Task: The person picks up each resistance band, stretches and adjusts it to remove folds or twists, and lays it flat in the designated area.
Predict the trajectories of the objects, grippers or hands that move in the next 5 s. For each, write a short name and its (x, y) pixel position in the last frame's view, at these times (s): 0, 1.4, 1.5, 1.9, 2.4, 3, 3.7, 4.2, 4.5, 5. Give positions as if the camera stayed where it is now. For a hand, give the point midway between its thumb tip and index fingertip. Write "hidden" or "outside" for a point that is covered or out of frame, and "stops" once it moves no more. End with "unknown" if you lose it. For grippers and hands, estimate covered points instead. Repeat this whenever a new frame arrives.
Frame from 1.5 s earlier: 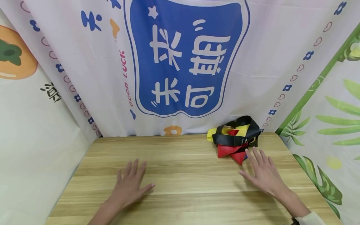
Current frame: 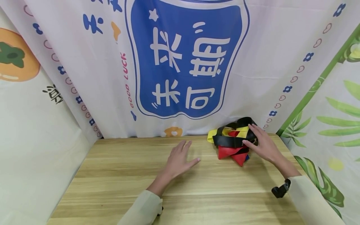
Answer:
black resistance band: (234, 142) (234, 142) (234, 142) (235, 142) (235, 142) (236, 144) (237, 146) (237, 146) (237, 147) (236, 149)
left hand: (191, 149) (217, 143) (218, 143) (222, 143) (224, 144) (226, 148) stops
right hand: (241, 133) (237, 125) (236, 125) (234, 125) (231, 126) stops

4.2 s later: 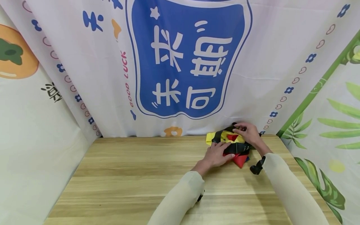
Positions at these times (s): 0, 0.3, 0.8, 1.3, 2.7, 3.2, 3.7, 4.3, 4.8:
black resistance band: (237, 147) (237, 148) (237, 150) (236, 151) (227, 144) (221, 140) (219, 140) (216, 142) (210, 143)
left hand: (227, 148) (228, 149) (228, 149) (227, 153) (207, 148) (198, 146) (193, 145) (186, 144) (181, 144)
right hand: (229, 128) (229, 129) (230, 128) (232, 128) (237, 125) (239, 125) (239, 129) (234, 131) (231, 132)

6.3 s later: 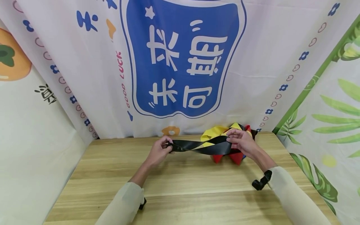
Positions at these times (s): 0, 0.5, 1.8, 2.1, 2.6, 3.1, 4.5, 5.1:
black resistance band: (200, 147) (196, 147) (194, 146) (191, 146) (191, 145) (191, 145) (187, 148) (186, 149)
left hand: (168, 146) (162, 147) (159, 143) (159, 143) (159, 142) (160, 142) (156, 141) (154, 142)
right hand: (222, 136) (219, 139) (216, 138) (214, 138) (213, 138) (212, 139) (210, 144) (209, 146)

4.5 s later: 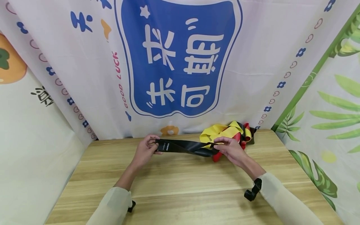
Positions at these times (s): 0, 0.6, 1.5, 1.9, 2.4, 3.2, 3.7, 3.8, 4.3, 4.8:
black resistance band: (186, 147) (185, 148) (183, 148) (183, 150) (184, 150) (183, 148) (179, 148) (178, 149) (173, 154) (167, 159)
left hand: (154, 141) (152, 142) (151, 142) (151, 143) (151, 143) (148, 143) (143, 145) (142, 146) (137, 156) (132, 170)
right hand: (209, 143) (208, 145) (207, 143) (207, 146) (209, 147) (210, 147) (208, 148) (207, 148) (202, 146) (193, 142)

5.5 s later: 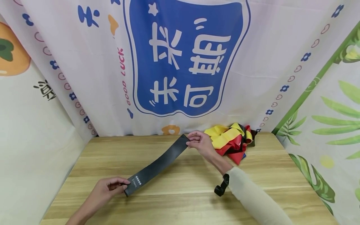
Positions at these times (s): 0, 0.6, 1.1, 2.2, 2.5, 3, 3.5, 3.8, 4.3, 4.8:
black resistance band: (158, 166) (149, 170) (140, 174) (132, 182) (131, 184) (130, 184) (131, 185) (132, 187) (136, 188) (136, 188)
left hand: (125, 184) (120, 199) (117, 208) (112, 219) (111, 220) (111, 223) (112, 223) (114, 219) (124, 202) (136, 189)
right hand: (181, 140) (163, 140) (150, 141) (138, 151) (137, 153) (138, 154) (138, 154) (140, 154) (146, 150) (158, 146)

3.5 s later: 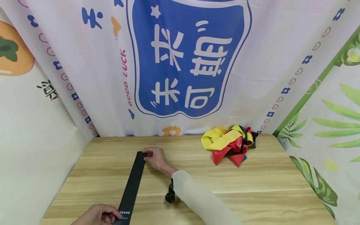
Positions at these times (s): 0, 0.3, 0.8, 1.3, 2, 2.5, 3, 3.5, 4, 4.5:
left hand: (112, 223) (115, 219) (125, 202) (136, 190) (153, 174) (165, 164) (179, 155) (193, 148) (200, 144) (205, 145)
right hand: (138, 155) (141, 154) (146, 151) (158, 147) (183, 142) (201, 136) (213, 130) (219, 127) (221, 127) (222, 130)

